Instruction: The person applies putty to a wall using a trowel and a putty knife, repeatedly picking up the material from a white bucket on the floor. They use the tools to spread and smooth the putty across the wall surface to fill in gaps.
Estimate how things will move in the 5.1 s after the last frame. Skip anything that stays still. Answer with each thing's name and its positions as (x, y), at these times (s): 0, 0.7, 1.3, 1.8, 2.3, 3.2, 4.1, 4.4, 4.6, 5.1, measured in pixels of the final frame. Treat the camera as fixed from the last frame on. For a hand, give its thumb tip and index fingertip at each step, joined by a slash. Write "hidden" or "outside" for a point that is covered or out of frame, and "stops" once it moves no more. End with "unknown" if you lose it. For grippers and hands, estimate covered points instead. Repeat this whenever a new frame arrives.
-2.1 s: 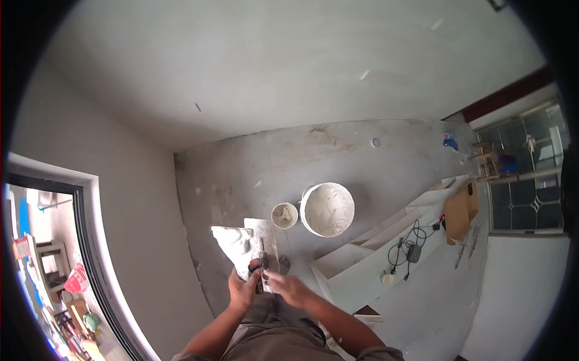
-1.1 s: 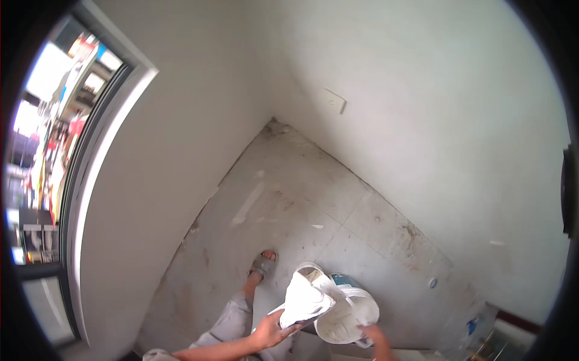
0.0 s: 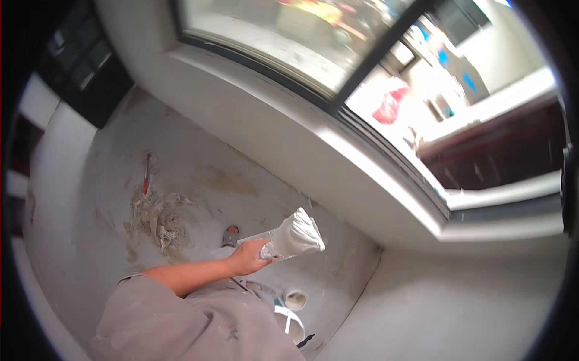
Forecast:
wide putty knife: (294, 237) (135, 198) (83, 223) (94, 217) (90, 199) (98, 196) (102, 186) (91, 196) (76, 186) (57, 111)
rectangular plastering trowel: (271, 245) (144, 186) (83, 207) (92, 204) (91, 187) (152, 148) (168, 192) (151, 179) (116, 159) (74, 118)
large white putty bucket: (288, 325) (266, 249) (152, 187) (96, 183) (90, 186) stops
left hand: (276, 259)/(275, 245) (137, 218)/(133, 212) (86, 227)/(87, 230) (96, 208)/(97, 214) (91, 185)/(93, 193) (98, 197)/(101, 202) (100, 191)/(102, 196) (88, 199)/(93, 203) (72, 190)/(77, 193) (50, 125)/(55, 120)
right hand: (272, 339)/(271, 337) (275, 274)/(279, 271) (176, 197)/(180, 195) (109, 183)/(111, 183) (108, 177)/(105, 175) (149, 156)/(153, 155) (159, 209)/(169, 198) (145, 190)/(153, 181) (110, 169)/(117, 162) (75, 117)/(73, 119)

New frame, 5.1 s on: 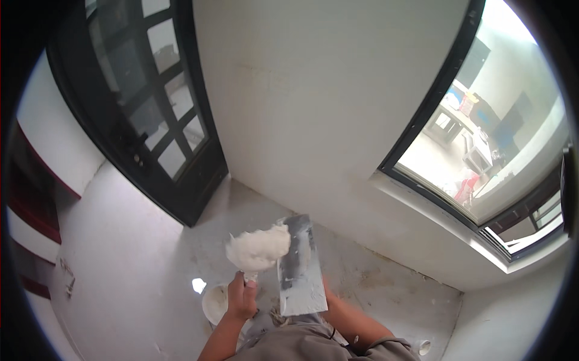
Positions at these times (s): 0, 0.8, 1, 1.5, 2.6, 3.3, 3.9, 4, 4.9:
wide putty knife: (253, 254) (316, 203) (288, 187) (319, 150) (304, 205) (315, 217) (340, 233) (321, 230) (362, 205)
rectangular plastering trowel: (299, 264) (358, 218) (373, 208) (366, 230) (359, 281) (331, 267) (357, 274) (355, 276) (346, 276)
left hand: (253, 281)/(250, 267) (288, 215)/(302, 206) (270, 193)/(275, 184) (304, 150)/(305, 149) (294, 195)/(298, 191) (311, 218)/(310, 213) (333, 229)/(333, 226) (313, 224)/(313, 221) (355, 215)/(355, 217)
right hand: (303, 263)/(291, 265) (356, 214)/(342, 214) (372, 208)/(358, 203) (365, 231)/(355, 220) (368, 279)/(369, 278) (333, 266)/(333, 261) (355, 276)/(358, 269) (354, 278)/(357, 271) (345, 277)/(347, 271)

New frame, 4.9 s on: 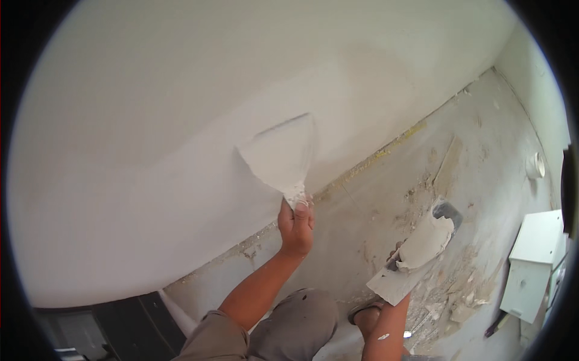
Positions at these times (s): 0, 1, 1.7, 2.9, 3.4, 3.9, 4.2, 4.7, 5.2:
wide putty knife: (282, 158) (257, 301) (237, 300) (244, 310) (211, 314) (218, 312) (230, 319) (227, 331) (213, 302)
rectangular plastering trowel: (416, 252) (392, 237) (359, 190) (556, 173) (345, 220) (341, 201) (371, 179) (320, 297) (294, 249)
left hand: (300, 198)/(308, 193) (201, 296)/(202, 298) (189, 323)/(175, 318) (196, 307)/(195, 309) (174, 328)/(162, 321) (174, 327)/(166, 326) (182, 316)/(178, 315) (180, 318)/(183, 316) (156, 308)/(161, 313)
right hand: (417, 255)/(407, 243) (402, 235)/(392, 223) (368, 193)/(360, 189) (550, 189)/(522, 166) (353, 223)/(350, 221) (345, 203)/(344, 204) (378, 189)/(374, 190) (334, 295)/(335, 283) (302, 246)/(305, 244)

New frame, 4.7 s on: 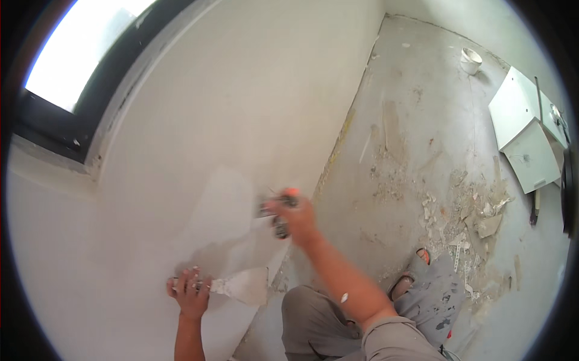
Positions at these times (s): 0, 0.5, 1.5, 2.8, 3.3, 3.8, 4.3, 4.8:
wide putty knife: (241, 286) (225, 259) (221, 274) (221, 262) (235, 268) (243, 275) (264, 324) (324, 280)
rectangular plastering trowel: (266, 209) (301, 248) (343, 139) (277, 251) (268, 208) (302, 215) (209, 212) (357, 238)
left hand: (205, 277)/(207, 276) (185, 257)/(188, 257) (189, 271)/(186, 272) (188, 259)/(183, 255) (196, 262)/(192, 261) (208, 276)/(206, 276) (235, 302)/(231, 301) (312, 305)/(327, 304)
right hand: (268, 201)/(275, 202) (306, 242)/(308, 242) (349, 141)/(349, 136) (287, 259)/(287, 254) (284, 224)/(285, 218) (308, 219)/(307, 216) (213, 202)/(214, 204) (339, 223)/(322, 215)

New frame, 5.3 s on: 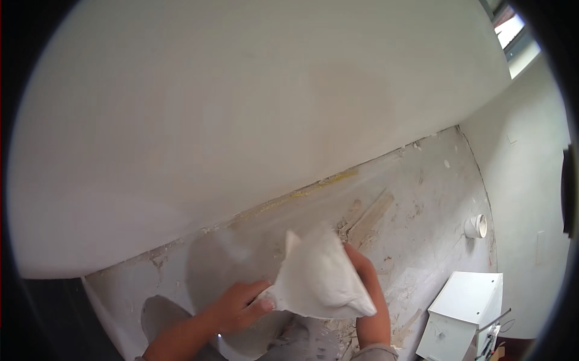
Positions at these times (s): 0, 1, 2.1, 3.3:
wide putty knife: (315, 280) (264, 254) (235, 295) (204, 286)
rectangular plastering trowel: (333, 260) (322, 169) (306, 253) (302, 153)
left hand: (275, 302)/(277, 296) (260, 282)/(265, 287) (223, 330)/(236, 311) (199, 316)/(217, 303)
right hand: (326, 259)/(328, 254) (325, 174)/(324, 176) (299, 255)/(294, 248) (317, 153)/(315, 152)

